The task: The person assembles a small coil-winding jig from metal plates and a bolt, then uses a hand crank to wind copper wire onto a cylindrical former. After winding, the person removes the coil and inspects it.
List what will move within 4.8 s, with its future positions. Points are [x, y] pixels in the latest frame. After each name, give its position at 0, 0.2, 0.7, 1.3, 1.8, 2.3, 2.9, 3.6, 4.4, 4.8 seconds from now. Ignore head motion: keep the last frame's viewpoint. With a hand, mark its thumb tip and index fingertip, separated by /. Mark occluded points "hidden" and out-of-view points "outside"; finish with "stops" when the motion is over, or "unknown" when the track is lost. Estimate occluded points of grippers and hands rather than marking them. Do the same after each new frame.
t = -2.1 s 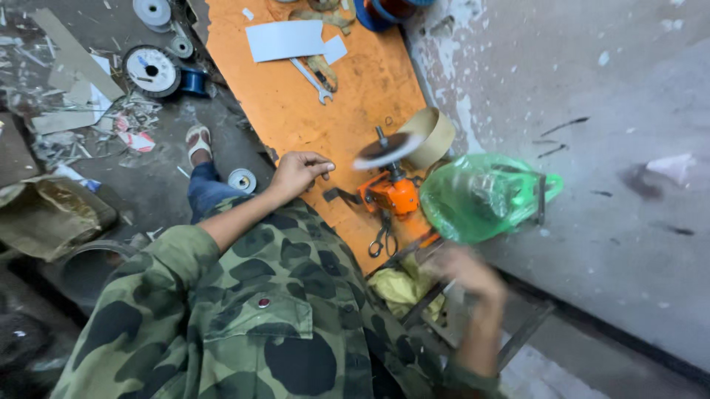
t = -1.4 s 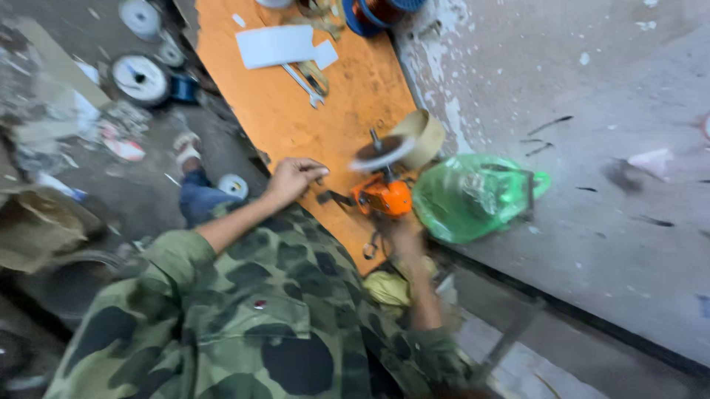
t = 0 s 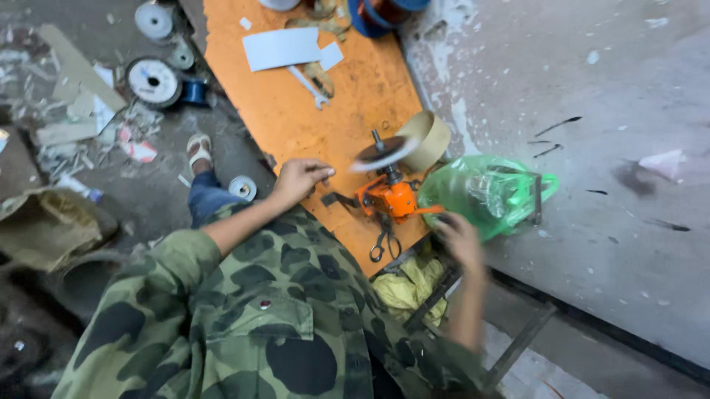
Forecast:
orange winder crank handle: [434, 211] [408, 248] [377, 231] [378, 237] [405, 234] [438, 230] [440, 226] [431, 237] [421, 249] [435, 212]
right hand: [431, 233]/[424, 230] [430, 235]/[422, 230] [410, 246]/[404, 238] [404, 251]/[395, 245] [422, 237]/[423, 230] [410, 244]/[409, 236] [411, 247]/[410, 238] [408, 248]/[405, 239] [400, 255]/[393, 246] [404, 240]/[400, 231]

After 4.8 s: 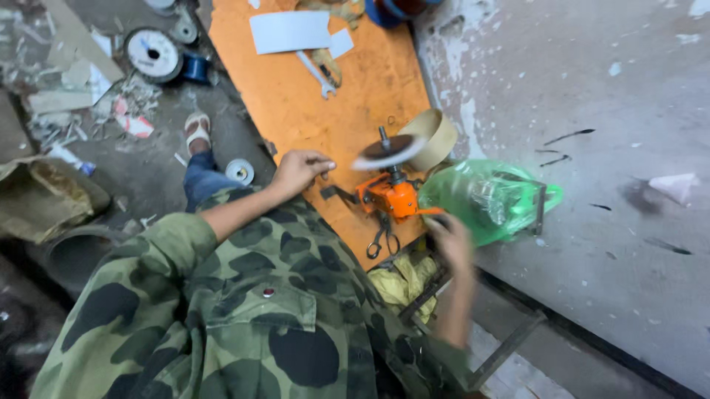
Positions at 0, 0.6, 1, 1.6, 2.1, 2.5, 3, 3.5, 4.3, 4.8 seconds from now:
orange winder crank handle: [434, 212] [438, 219] [432, 227] [423, 239] [415, 249] [440, 222] [376, 237] [438, 222] [378, 228] [430, 244]
right hand: [401, 237]/[397, 228] [399, 238]/[395, 229] [387, 243]/[385, 235] [390, 240]/[389, 232] [399, 259]/[394, 248] [425, 251]/[421, 241] [390, 263]/[381, 250] [416, 246]/[411, 232] [389, 258]/[386, 243] [394, 251]/[393, 240]

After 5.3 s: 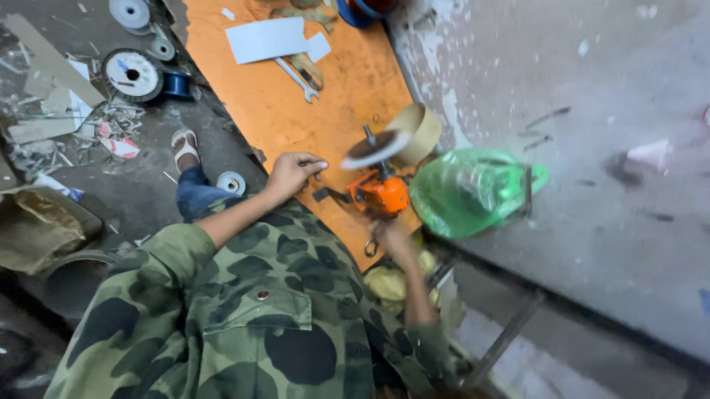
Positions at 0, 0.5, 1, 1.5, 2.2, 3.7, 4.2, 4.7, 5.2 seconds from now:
coil former with brown and white plates: [375, 149] [372, 141] [375, 134] [373, 131] [372, 145] [380, 151] [377, 144] stops
orange winder crank handle: [421, 232] [419, 230] [371, 217] [415, 228] [422, 227] hidden [396, 238] [414, 201] [378, 233]
right hand: [375, 242]/[373, 235] [396, 247]/[391, 242] [367, 234]/[363, 226] [399, 231]/[393, 224] [400, 245]/[395, 241] [396, 242]/[397, 231] [404, 263]/[394, 258] [410, 222]/[415, 214] [390, 269]/[383, 256]

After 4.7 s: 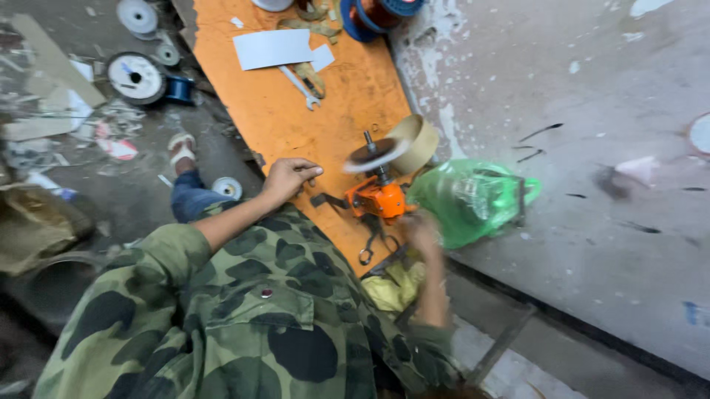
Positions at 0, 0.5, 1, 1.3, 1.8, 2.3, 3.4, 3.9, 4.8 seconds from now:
orange winder crank handle: [408, 209] [373, 240] [427, 216] [421, 240] [391, 220] [381, 245] [409, 247] [403, 245] [394, 243]
right hand: [404, 230]/[409, 222] [383, 276]/[377, 262] [417, 238]/[417, 234] [407, 257]/[402, 246] [397, 238]/[399, 228] [385, 270]/[379, 257] [405, 260]/[397, 253] [401, 232]/[402, 222] [399, 277]/[390, 261]

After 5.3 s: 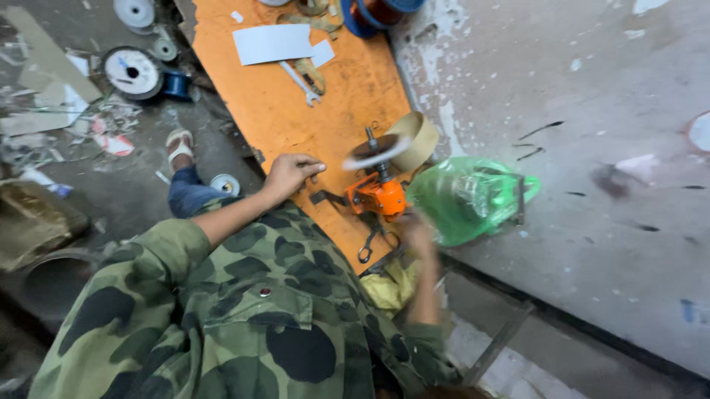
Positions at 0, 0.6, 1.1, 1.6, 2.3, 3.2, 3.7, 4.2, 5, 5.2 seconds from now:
orange winder crank handle: [405, 214] [420, 217] [369, 220] [389, 237] [370, 247] [408, 209] [366, 240] [424, 222] [413, 210] [372, 245]
left hand: [321, 168]/[321, 170] [320, 158]/[319, 160] [318, 156]/[318, 157] [318, 152]/[315, 154] [319, 167]/[320, 168] stops
right hand: [401, 227]/[405, 219] [411, 240]/[405, 226] [370, 234]/[367, 225] [390, 262]/[381, 253] [393, 268]/[387, 263] [408, 225]/[408, 218] [375, 266]/[366, 256] [415, 238]/[414, 237] [409, 227]/[410, 223] [384, 268]/[376, 262]

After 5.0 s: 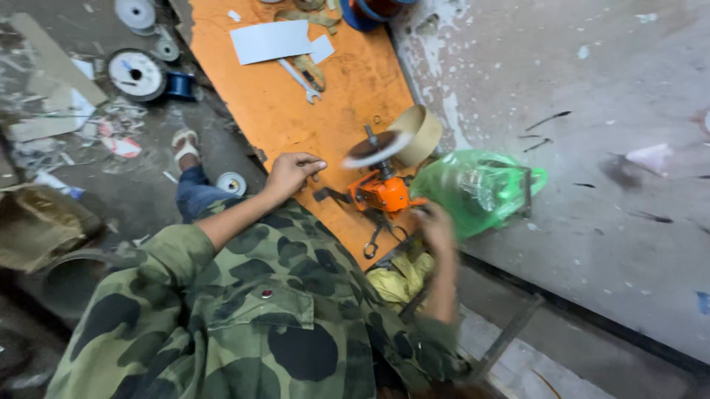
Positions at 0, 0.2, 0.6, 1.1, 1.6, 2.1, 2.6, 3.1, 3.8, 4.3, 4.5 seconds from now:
orange winder crank handle: [418, 203] [378, 240] [391, 240] [431, 209] [392, 219] [410, 206] [398, 221] hidden hidden hidden hidden
left hand: [322, 164]/[323, 166] [324, 161]/[323, 163] [323, 161]/[323, 162] [323, 164]/[324, 165] [327, 164]/[328, 166] [327, 168]/[327, 168] [317, 179]/[317, 179] [326, 190]/[327, 189] [368, 144]/[371, 145] [341, 120]/[337, 120] [346, 151]/[347, 147]
right hand: [415, 221]/[416, 216] [390, 262]/[383, 256] [394, 265]/[388, 251] [427, 226]/[423, 214] [397, 216]/[390, 210] [405, 210]/[407, 196] [393, 216]/[391, 208] [347, 202]/[375, 169] [361, 187]/[409, 155] [354, 181]/[403, 159] [353, 182]/[403, 160]

